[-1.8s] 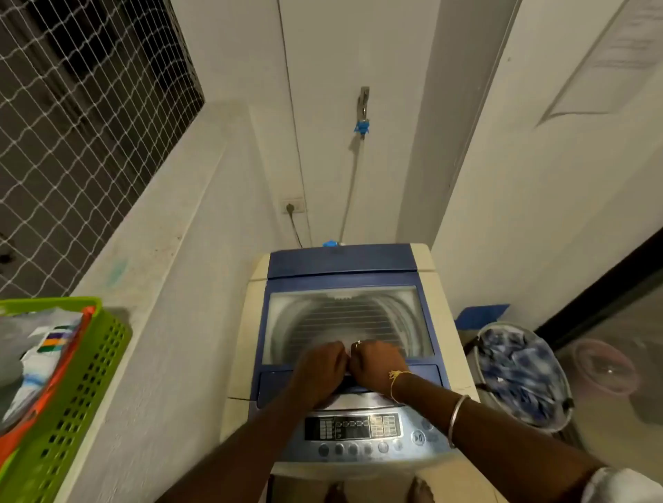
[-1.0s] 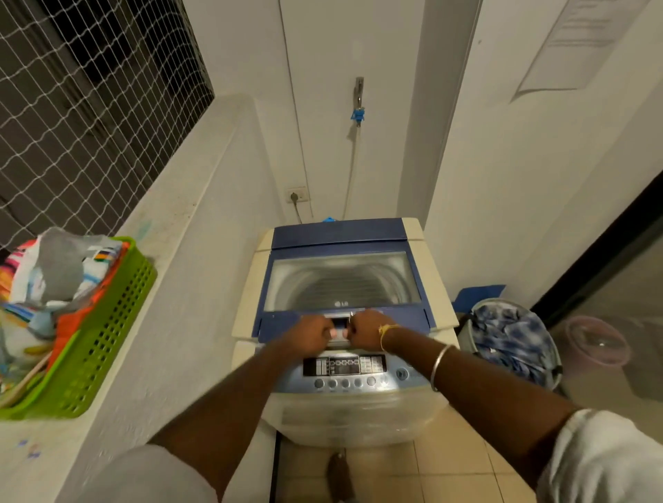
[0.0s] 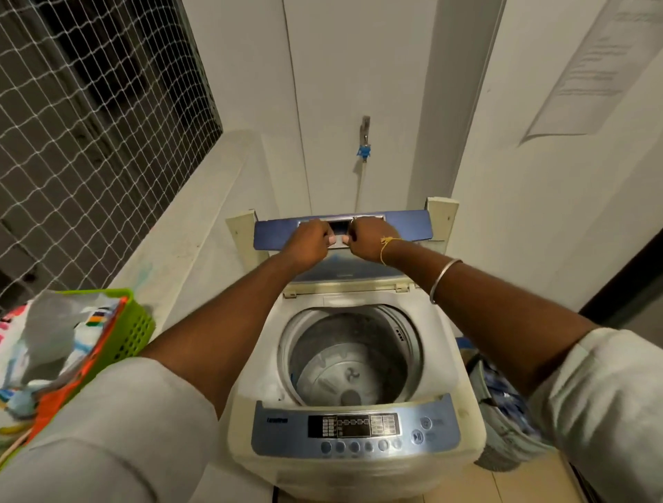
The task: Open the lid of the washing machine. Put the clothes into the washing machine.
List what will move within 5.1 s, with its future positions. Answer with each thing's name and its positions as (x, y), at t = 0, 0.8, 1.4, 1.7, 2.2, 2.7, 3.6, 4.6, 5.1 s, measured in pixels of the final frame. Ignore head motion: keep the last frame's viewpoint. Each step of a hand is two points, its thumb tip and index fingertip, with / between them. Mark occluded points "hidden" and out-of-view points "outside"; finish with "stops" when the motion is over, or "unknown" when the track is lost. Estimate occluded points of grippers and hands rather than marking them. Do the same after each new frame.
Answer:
blue folding washing machine lid: (342, 247) (342, 252) (343, 253) (317, 256) stops
blue plaid shirt: (504, 399) (504, 399) (504, 399) (504, 399) (504, 399) (504, 399) (504, 399) (504, 399) (529, 358)
left hand: (328, 239)/(330, 245) (332, 240)/(332, 236) (326, 260)/(328, 248) (322, 299)/(321, 288) (327, 348)/(319, 332) (374, 343)/(368, 324) (554, 352)/(540, 331) (530, 373)/(514, 359) (519, 396)/(499, 370)
right hand: (345, 238)/(353, 243) (362, 257)/(352, 237) (360, 263)/(353, 245) (357, 294)/(359, 277) (351, 347)/(357, 322) (393, 342)/(402, 317) (553, 361)/(559, 335) (538, 382)/(537, 359) (520, 388)/(514, 378)

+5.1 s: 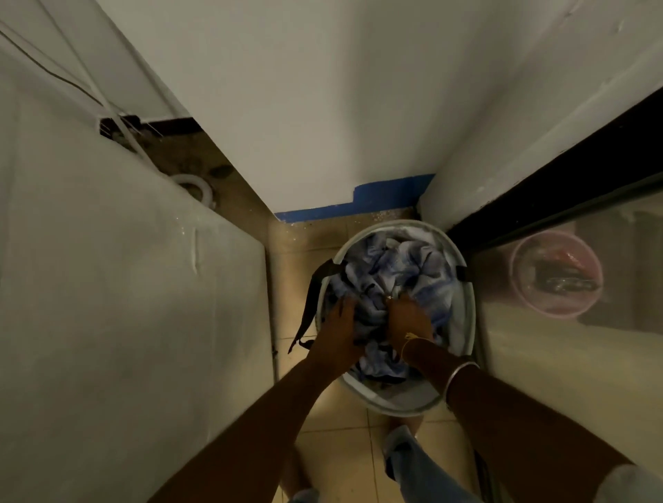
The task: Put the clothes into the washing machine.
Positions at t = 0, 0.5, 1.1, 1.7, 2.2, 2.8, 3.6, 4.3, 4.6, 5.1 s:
blue plaid shirt: (392, 290) (363, 232) outside outside outside stops
small white cloth: hidden (367, 368) (367, 368) (367, 368) (367, 368) (367, 368) (364, 296) outside outside outside
left hand: (370, 341)/(353, 292) (361, 394)/(299, 254) unknown
right hand: (386, 315)/(386, 294) (283, 329)/(289, 299) unknown

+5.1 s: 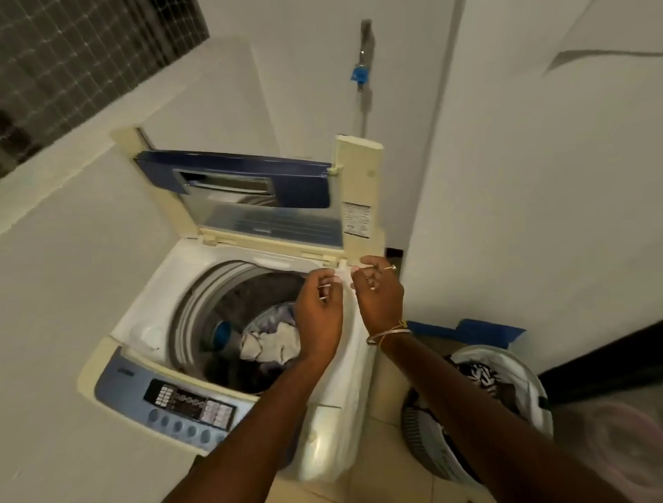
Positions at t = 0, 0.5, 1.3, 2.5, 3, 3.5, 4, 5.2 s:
black floral garment bunched with grey lettered shirt: (479, 382) (479, 382) (472, 395) (248, 249) (273, 353) stops
blue and light grey garment: hidden hidden hidden hidden hidden (516, 374) (490, 384) (490, 320)
left hand: (337, 282)/(335, 273) (480, 343)/(485, 343) (475, 412)/(460, 383) (192, 252)/(183, 236) (229, 299)/(227, 299) (398, 280)/(401, 277) (487, 354)/(489, 353) (486, 285)/(472, 281)
right hand: (355, 268)/(359, 260) (501, 347)/(499, 342) (476, 391)/(477, 385) (272, 231)/(269, 215) (267, 274)/(274, 255) (407, 277)/(404, 277) (492, 379)/(495, 367) (527, 296)/(547, 277)

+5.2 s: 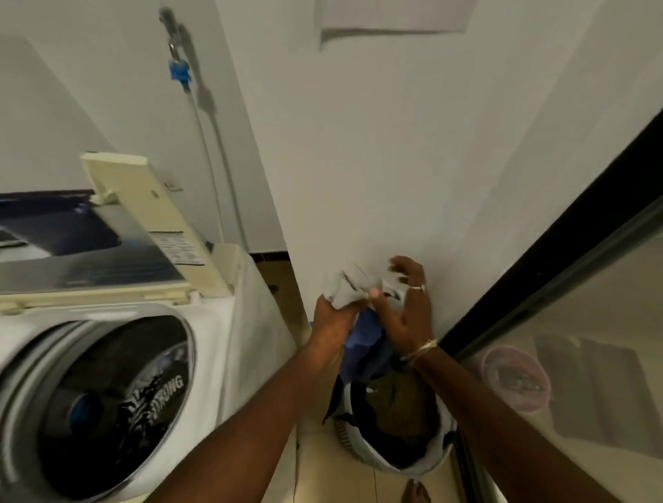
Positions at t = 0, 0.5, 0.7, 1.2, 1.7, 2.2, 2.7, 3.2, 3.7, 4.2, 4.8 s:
blue and light grey garment: (363, 316) (151, 314) (70, 338) (143, 387) stops
olive green garment: (399, 404) (399, 404) (399, 404) (399, 404) (399, 404) (399, 404) (396, 386) (366, 319) (176, 301) (148, 396) (148, 396)
left hand: (346, 284)/(336, 282) (67, 321)/(89, 316) outside (76, 356)/(82, 357) (348, 313)/(351, 312) (381, 362)/(380, 360) (391, 402)/(374, 376) (366, 303)/(358, 292) (61, 319)/(77, 302) (55, 391)/(63, 388) (360, 316)/(363, 310)

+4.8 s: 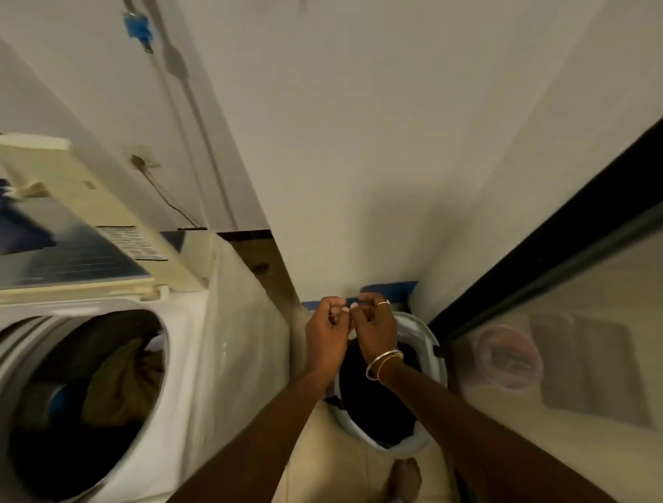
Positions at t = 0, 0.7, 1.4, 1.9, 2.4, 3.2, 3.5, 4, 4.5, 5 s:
black garment: (375, 399) (374, 385) (381, 317) (290, 242) (7, 326) (102, 403) stops
black garment: hidden hidden hidden (369, 369) (369, 369) (369, 369) (369, 369) (382, 348) (379, 351) (367, 309)
left hand: (345, 308)/(348, 303) (362, 373)/(361, 367) (384, 303)/(373, 298) (211, 267)/(221, 246) outside (231, 306)/(234, 300) (352, 311)/(357, 308) (366, 355)/(367, 354) (372, 367)/(363, 349) (367, 304)/(365, 295)
right hand: (357, 307)/(358, 299) (375, 389)/(379, 371) (379, 298)/(390, 280) (314, 325)/(336, 312) (32, 333)/(29, 309) (244, 287)/(241, 282) (365, 306)/(365, 303) (379, 364)/(388, 347) (374, 347)/(374, 353) (378, 296)/(388, 279)

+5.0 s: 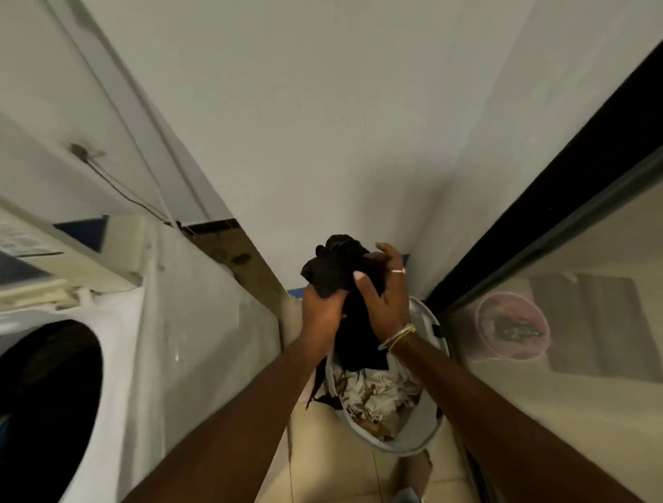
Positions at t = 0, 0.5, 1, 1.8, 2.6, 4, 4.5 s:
black garment: (347, 290) (106, 318) outside outside outside hidden hidden
cream and tan patterned cloth: (378, 399) (378, 399) (378, 399) (378, 399) (378, 399) (381, 366) (379, 356)
left hand: (348, 284)/(345, 274) (22, 338)/(61, 293) outside outside outside (352, 351)/(353, 349) (381, 393)/(355, 348)
right hand: (359, 274)/(370, 253) (252, 326)/(243, 294) outside (38, 408)/(55, 391) outside (362, 410)/(372, 360) (374, 365)/(377, 346)

